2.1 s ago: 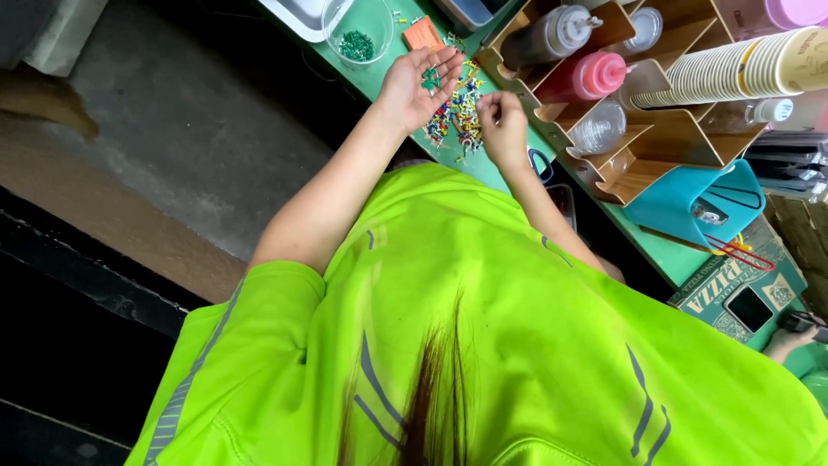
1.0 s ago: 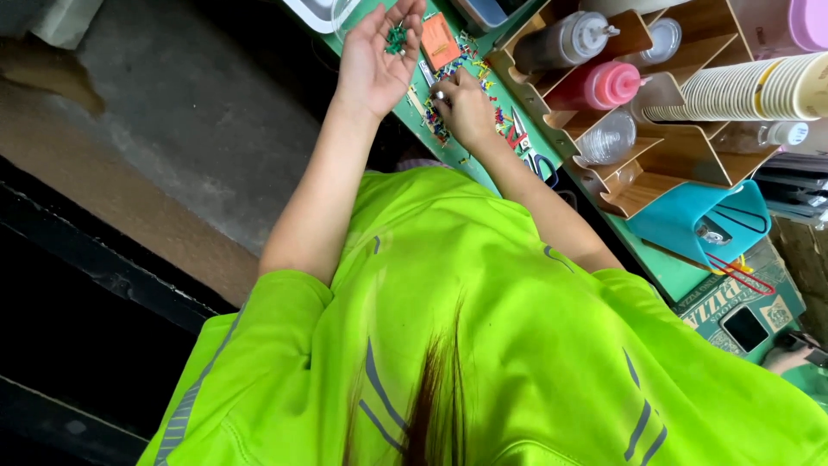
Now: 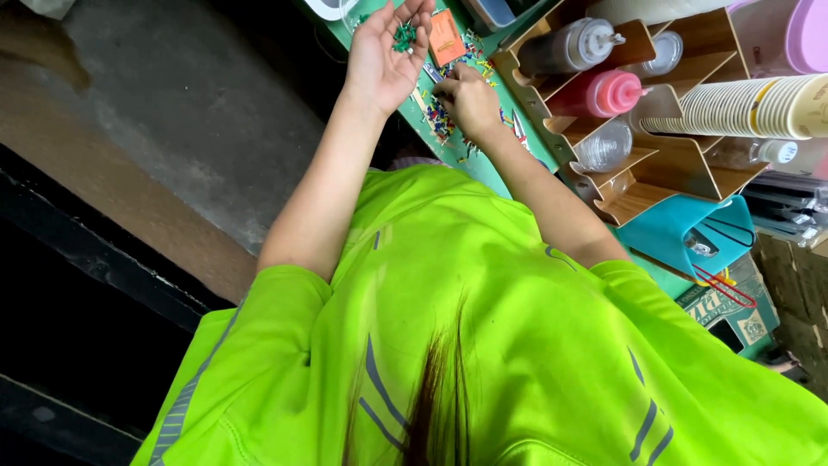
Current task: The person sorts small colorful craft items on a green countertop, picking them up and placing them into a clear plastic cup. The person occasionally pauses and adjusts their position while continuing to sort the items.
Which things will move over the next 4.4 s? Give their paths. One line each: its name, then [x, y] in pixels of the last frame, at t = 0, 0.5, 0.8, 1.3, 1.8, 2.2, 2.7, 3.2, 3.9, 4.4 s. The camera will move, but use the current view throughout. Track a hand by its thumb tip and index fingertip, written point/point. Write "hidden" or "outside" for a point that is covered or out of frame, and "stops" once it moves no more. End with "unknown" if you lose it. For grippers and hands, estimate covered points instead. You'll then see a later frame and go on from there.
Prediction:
handful of green push pins: [405, 36] [405, 40] [409, 42] [434, 53] [424, 48] [425, 54] [427, 59] [441, 77] [450, 88] [423, 87]
left hand: [396, 2]/outside [397, 6]/[420, 2] [400, 9]/[425, 4] [434, 21]/[457, 19] [418, 15]/[443, 10] [420, 20]/[445, 17] [426, 26]/[448, 22] [441, 47]/[463, 45] [447, 58]/[471, 63] [421, 66]/[438, 59]
right hand: [442, 95]/[436, 93] [437, 98]/[433, 94] [442, 93]/[447, 89] [489, 61]/[492, 58] [470, 96]/[463, 93] [454, 112]/[450, 109] [462, 97]/[461, 95] [493, 99]/[491, 95] [471, 92]/[466, 84] [465, 126]/[461, 121]

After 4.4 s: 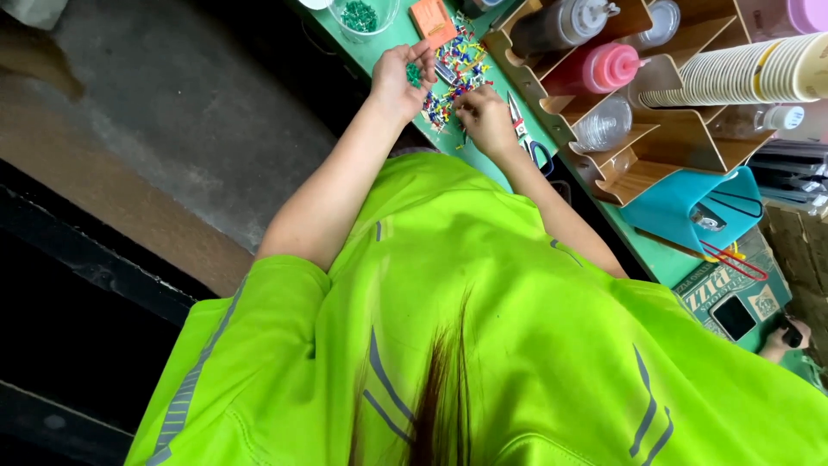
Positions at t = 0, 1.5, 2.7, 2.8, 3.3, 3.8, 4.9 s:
left hand: [410, 52]/[428, 43] [417, 45]/[440, 45] outside [229, 10]/[259, 10] [175, 158]/[202, 149] [66, 180]/[116, 201] [191, 331]/[240, 328]
right hand: [459, 112]/[455, 107] [467, 92]/[468, 91] [483, 68]/[485, 60] [483, 75]/[481, 78] [400, 145]/[389, 147] [328, 238]/[318, 231] [357, 170]/[359, 173]

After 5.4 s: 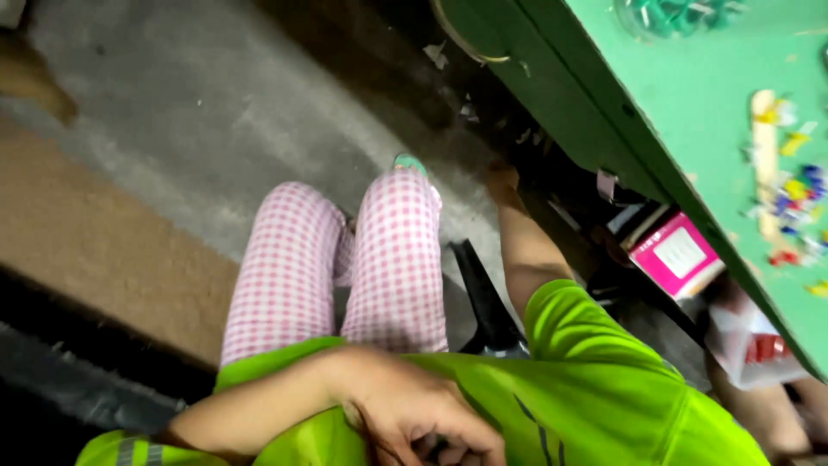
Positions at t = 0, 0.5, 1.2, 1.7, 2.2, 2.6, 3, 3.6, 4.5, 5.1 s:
left hand: outside [429, 364]/[464, 360] outside unknown
right hand: [488, 165]/[493, 167] [492, 137]/[499, 134] [484, 145]/[493, 140] [551, 242]/[550, 228] unknown

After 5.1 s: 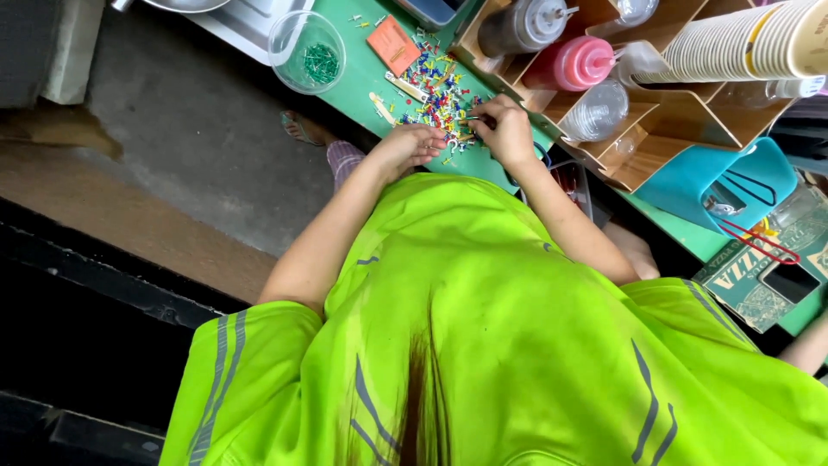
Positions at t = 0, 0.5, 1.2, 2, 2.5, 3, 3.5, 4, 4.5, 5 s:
few green push pins: hidden [423, 166] [421, 153] [419, 137] [406, 138] [408, 139] [413, 136] hidden hidden hidden
left hand: [433, 131]/[444, 135] [435, 142]/[450, 151] [418, 154]/[432, 150] [425, 122]/[439, 121] [410, 120]/[427, 120] [409, 123]/[427, 123] [410, 116]/[433, 118] [254, 61]/[279, 40] [247, 95]/[292, 75] [293, 157]/[314, 149]
right hand: [469, 123]/[472, 113] [442, 156]/[440, 139] [467, 107]/[464, 95] [456, 118]/[455, 115] [464, 129]/[466, 123] [452, 129]/[454, 121] [436, 130]/[426, 118] [450, 118]/[445, 108] [472, 112]/[470, 102] [462, 132]/[457, 123]

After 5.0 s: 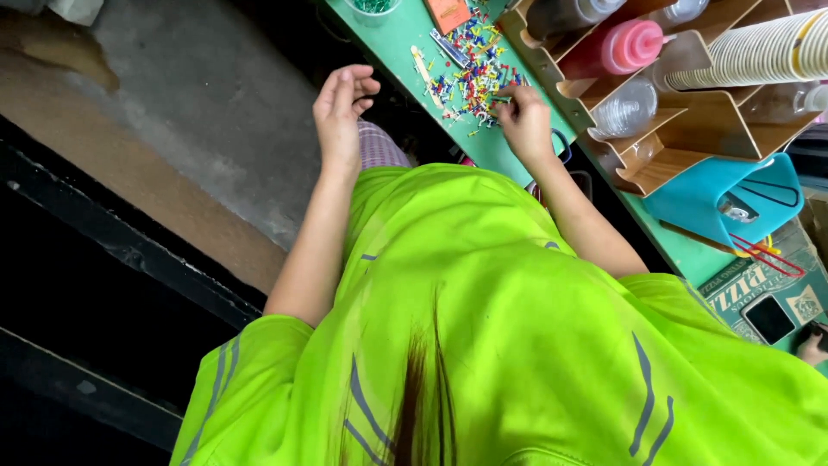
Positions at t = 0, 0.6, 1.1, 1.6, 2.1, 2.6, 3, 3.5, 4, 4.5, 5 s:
left hand: [347, 73]/[368, 71] [400, 88]/[408, 81] [436, 94]/[441, 80] [437, 92]/[444, 79] [436, 92]/[444, 80] [431, 95]/[439, 84] [446, 96]/[449, 85] [454, 82]/[453, 84] outside [432, 60]/[433, 49] [416, 102]/[419, 93]
right hand: [500, 107]/[498, 96] [439, 88]/[438, 81] [455, 95]/[458, 85] [471, 92]/[473, 88] [475, 89]/[474, 86] [462, 90]/[467, 87] [467, 87]/[465, 79] [464, 94]/[468, 83] [546, 85]/[541, 86] [519, 96]/[511, 93] [503, 85]/[499, 81]

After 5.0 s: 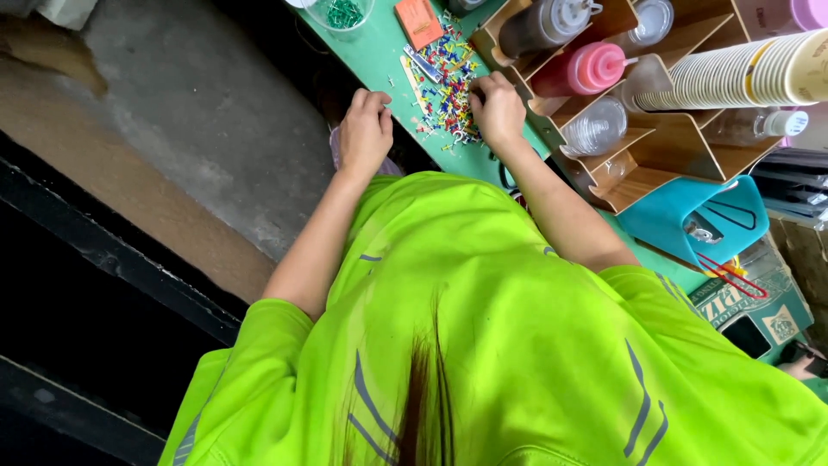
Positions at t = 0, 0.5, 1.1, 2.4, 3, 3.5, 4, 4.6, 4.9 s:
left hand: [385, 110]/[388, 102] [387, 109]/[392, 102] [393, 106]/[399, 100] [398, 96]/[418, 101] [401, 93]/[425, 99] [395, 98]/[418, 104] [394, 100]/[415, 105] [406, 99]/[428, 102] [393, 100]/[416, 102]
right hand: [475, 96]/[470, 92] [467, 89]/[467, 89] [453, 88]/[454, 80] [448, 85]/[447, 81] [433, 94]/[433, 90] [449, 84]/[444, 78] [445, 78]/[443, 79] [428, 92]/[427, 82] [433, 69]/[437, 61]

